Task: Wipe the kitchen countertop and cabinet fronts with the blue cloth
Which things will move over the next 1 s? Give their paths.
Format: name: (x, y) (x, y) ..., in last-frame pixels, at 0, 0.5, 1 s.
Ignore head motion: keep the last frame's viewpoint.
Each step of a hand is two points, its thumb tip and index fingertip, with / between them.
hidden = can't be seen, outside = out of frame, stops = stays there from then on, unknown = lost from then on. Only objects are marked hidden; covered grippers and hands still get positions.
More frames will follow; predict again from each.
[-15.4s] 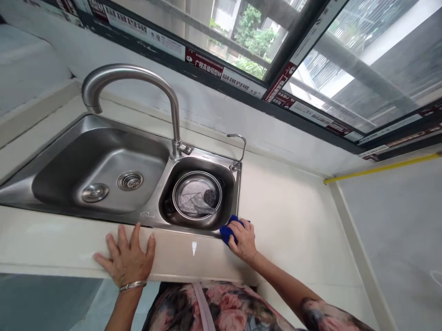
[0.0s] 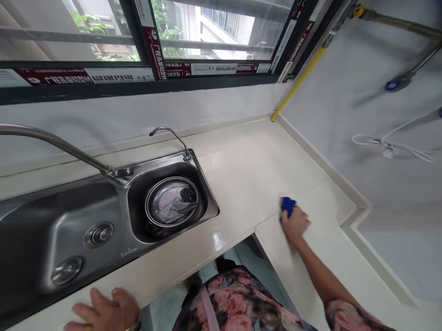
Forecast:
blue cloth: (287, 207) (197, 231) (214, 237)
right hand: (285, 210)/(291, 206) (201, 240)/(202, 228) (214, 245)/(218, 238)

